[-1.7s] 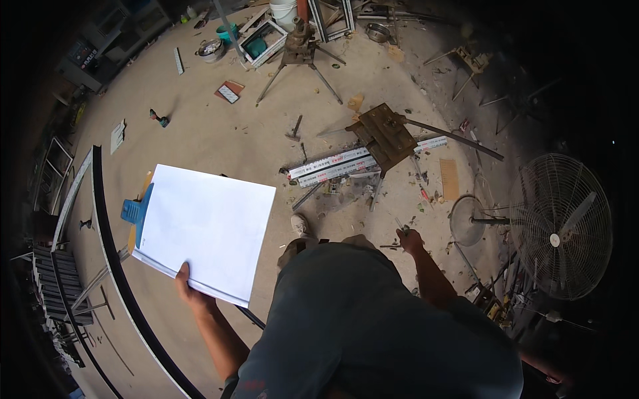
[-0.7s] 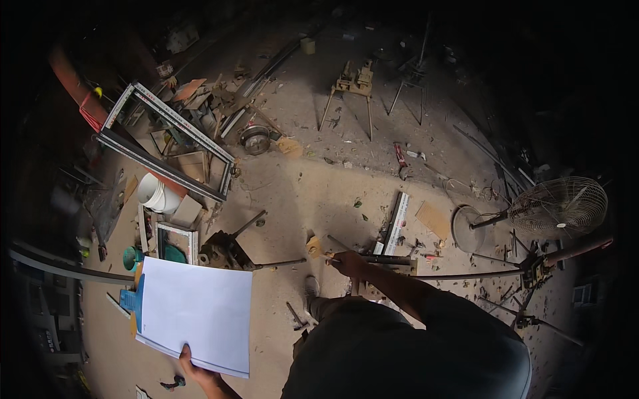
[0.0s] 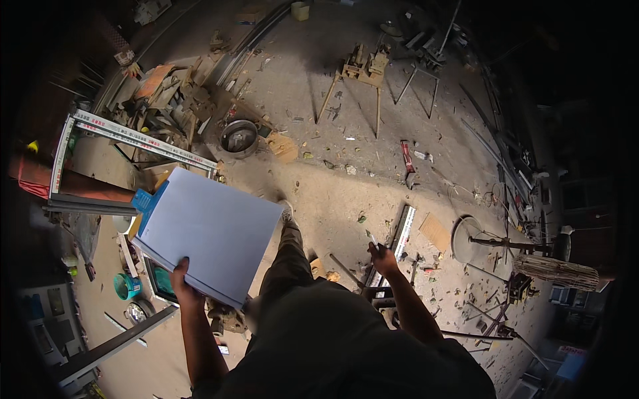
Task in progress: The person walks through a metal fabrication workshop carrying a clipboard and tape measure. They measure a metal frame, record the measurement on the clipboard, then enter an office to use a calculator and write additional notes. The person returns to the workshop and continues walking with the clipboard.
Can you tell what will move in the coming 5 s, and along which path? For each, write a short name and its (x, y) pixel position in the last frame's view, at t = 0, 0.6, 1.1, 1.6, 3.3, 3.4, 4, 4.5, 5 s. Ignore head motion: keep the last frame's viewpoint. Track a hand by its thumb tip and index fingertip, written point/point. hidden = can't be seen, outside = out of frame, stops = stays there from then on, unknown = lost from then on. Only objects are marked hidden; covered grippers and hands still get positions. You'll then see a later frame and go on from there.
clipboard with blue clip and white paper: (207, 235) (210, 65) (226, 16) outside outside outside outside outside outside
pen: (374, 242) (374, 188) hidden hidden hidden hidden outside outside (356, 5)
left hand: (181, 262)/(185, 244) (181, 70)/(190, 73) (209, 18)/(216, 21) outside outside outside outside outside outside
right hand: (372, 248)/(373, 254) (373, 195)/(373, 196) (356, 72)/(357, 72) (343, 55)/(345, 58) (398, 6)/(402, 8) (401, 4)/(403, 6) outside outside (354, 5)/(356, 6)

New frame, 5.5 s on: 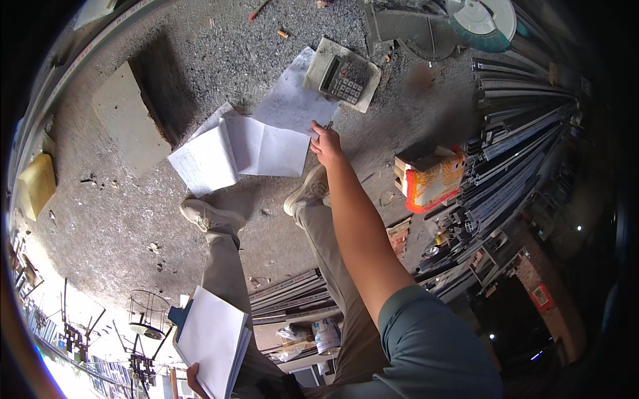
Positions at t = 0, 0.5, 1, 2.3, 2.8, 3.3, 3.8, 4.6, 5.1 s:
clipboard with blue clip and white paper: (212, 339) (221, 330) (169, 367) outside outside (103, 392) (90, 377) (61, 363) (60, 364)
pen: (326, 129) (324, 161) outside hidden outside (56, 263) (49, 293) hidden hidden
sheet of paper with technical drawings: (297, 97) (277, 148) outside outside outside outside (81, 387) hidden hidden
left hand: (195, 362)/(200, 352) (200, 354)/(210, 336) (179, 383)/(187, 369) outside outside outside/(108, 393) (94, 381)/(93, 376) (64, 368)/(63, 362) unknown
right hand: (314, 123)/(316, 130) (302, 170)/(305, 167) outside unknown

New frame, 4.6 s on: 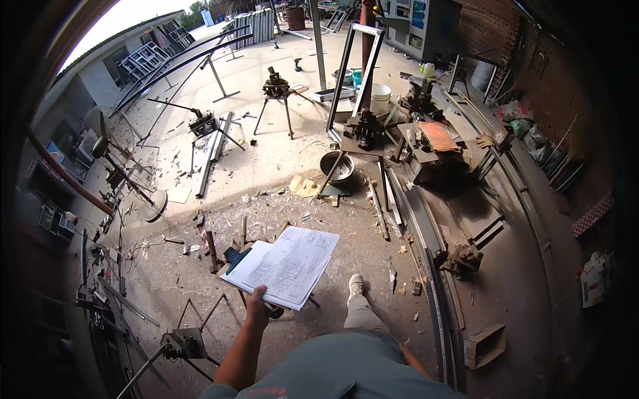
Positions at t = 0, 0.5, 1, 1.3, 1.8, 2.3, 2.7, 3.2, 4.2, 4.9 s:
clipboard with blue clip and white paper: (270, 274) (251, 213) (231, 159) (216, 142) (208, 109) (207, 91) (206, 77) (215, 75) (256, 41) (265, 29)
tape measure with black strap: (273, 310) (264, 243) (240, 175) (222, 155) (211, 115) (210, 96) (202, 83) (207, 79) (249, 45) (263, 32)
pen: hidden hidden (355, 173) (333, 149) (299, 108) (278, 92) (270, 89) (264, 84) (290, 59) hidden
sheet of paper with technical drawings: (293, 262) (273, 198) (243, 152) (228, 134) (218, 107) (216, 85) (196, 74) (203, 72) (246, 41) (273, 27)
left hand: (264, 289)/(266, 279) (250, 223)/(252, 222) (227, 163)/(231, 166) (211, 145)/(214, 149) (204, 109)/(206, 115) (203, 91)/(206, 95) (200, 78)/(202, 81) (206, 74)/(207, 77) (250, 41)/(251, 44) (264, 29)/(265, 31)
right hand: (395, 340)/(395, 347) (411, 219)/(412, 226) (353, 175)/(359, 179) (331, 152)/(334, 153) (297, 110)/(299, 111) (278, 96)/(279, 96) (268, 91)/(270, 91) (261, 86)/(263, 86) (287, 61)/(288, 61) (295, 57)/(298, 58)

